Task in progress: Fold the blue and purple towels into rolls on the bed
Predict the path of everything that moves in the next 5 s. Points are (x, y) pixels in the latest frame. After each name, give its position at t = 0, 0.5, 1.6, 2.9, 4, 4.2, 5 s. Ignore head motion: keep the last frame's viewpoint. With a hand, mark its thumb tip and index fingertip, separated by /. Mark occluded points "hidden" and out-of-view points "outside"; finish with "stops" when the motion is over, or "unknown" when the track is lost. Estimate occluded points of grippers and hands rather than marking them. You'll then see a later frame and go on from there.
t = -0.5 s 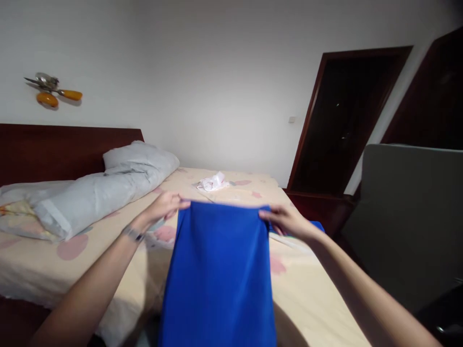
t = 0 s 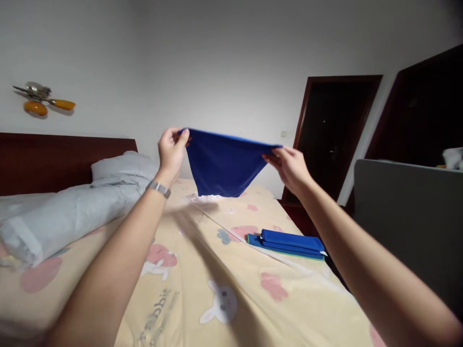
blue towel: (224, 162) (224, 265) (226, 279) (226, 278) (226, 279) (226, 277) (225, 268)
left hand: (186, 133)/(183, 132) (183, 323)/(183, 322) (193, 310)/(191, 315) (190, 327)/(188, 333) outside/(205, 345) outside/(202, 340) (190, 311)/(188, 309)
right hand: (272, 150)/(272, 154) (263, 314)/(258, 319) (267, 318)/(279, 339) (267, 323)/(271, 339) outside/(246, 346) outside/(246, 343) (265, 313)/(263, 311)

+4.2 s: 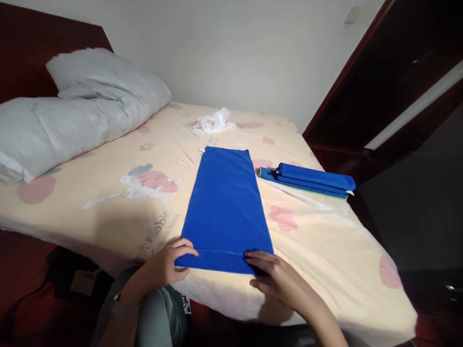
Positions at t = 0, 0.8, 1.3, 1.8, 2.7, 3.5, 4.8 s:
blue towel: (226, 208) (226, 200) (226, 200) (226, 201) (227, 199) (227, 190) (224, 195)
left hand: (185, 268)/(198, 258) (186, 234)/(184, 232) (181, 234)/(181, 229) (201, 255)/(210, 234) (185, 233)/(187, 229) (190, 218)/(186, 211) (181, 231)/(187, 225)
right hand: (253, 283)/(243, 262) (267, 241)/(263, 238) (270, 241)/(269, 236) (263, 256)/(251, 235) (275, 252)/(265, 236) (264, 223)/(263, 217) (266, 232)/(261, 226)

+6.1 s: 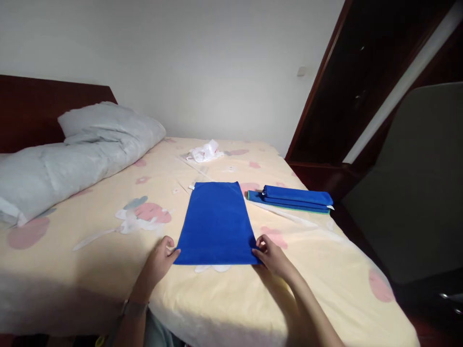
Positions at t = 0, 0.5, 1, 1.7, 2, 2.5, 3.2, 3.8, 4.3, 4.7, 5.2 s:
left hand: (180, 247)/(174, 249) (178, 271)/(192, 257) (181, 243)/(180, 238) (184, 235)/(179, 244) (184, 235)/(178, 241) (182, 246)/(179, 248) (175, 268)/(192, 252) (183, 239)/(181, 248) (186, 231)/(180, 240) (182, 246)/(178, 248) (178, 254)/(189, 242)
right hand: (253, 246)/(257, 246) (255, 270)/(244, 258) (253, 239)/(252, 237) (253, 232)/(253, 232) (250, 231)/(252, 230) (251, 243)/(252, 248) (255, 264)/(245, 254) (253, 236)/(255, 232) (250, 229)/(252, 227) (255, 242)/(255, 244) (255, 247)/(251, 237)

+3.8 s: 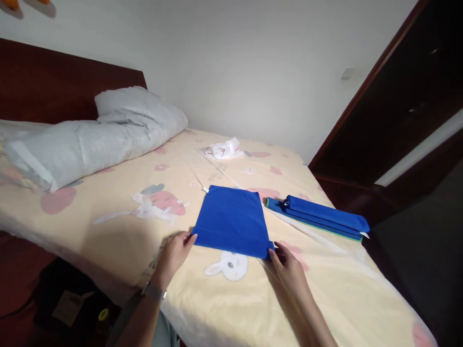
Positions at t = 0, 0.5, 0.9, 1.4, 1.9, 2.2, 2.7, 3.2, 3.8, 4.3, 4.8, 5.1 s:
blue towel: (232, 222) (233, 220) (233, 230) (234, 226) (233, 218) (234, 217) (232, 234) (233, 231) (233, 221) (232, 221) (230, 242) (231, 243)
left hand: (196, 234)/(192, 243) (200, 227)/(192, 235) (194, 241)/(190, 243) (189, 249)/(201, 238) (200, 224)/(197, 232) (202, 222)/(196, 227) (193, 245)/(192, 244) (188, 248)/(196, 236) (202, 223)/(195, 232) (202, 221)/(195, 221) (195, 243)/(193, 244) (185, 263)/(196, 245)
right hand: (271, 248)/(272, 243) (268, 239)/(269, 237) (273, 255)/(271, 256) (272, 261)/(268, 248) (272, 236)/(270, 235) (270, 234)/(271, 232) (274, 260)/(271, 259) (272, 259)/(268, 247) (270, 233)/(268, 233) (268, 231)/(269, 233) (272, 253)/(272, 250) (274, 278)/(267, 256)

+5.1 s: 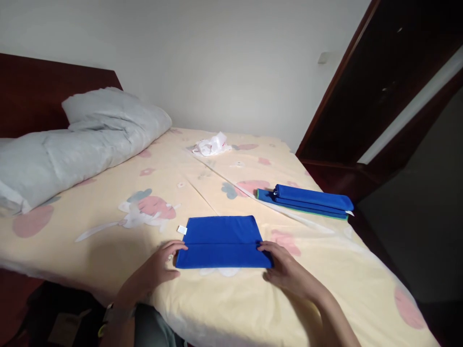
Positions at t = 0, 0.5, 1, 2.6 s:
blue towel: (223, 242) (220, 234) (221, 231) (317, 190)
left hand: (177, 270)/(188, 249) (183, 237)/(178, 248) (183, 242)/(191, 228) (289, 179)/(282, 176)
right hand: (267, 269)/(259, 250) (261, 233)/(259, 229) (256, 245)/(250, 231) unknown

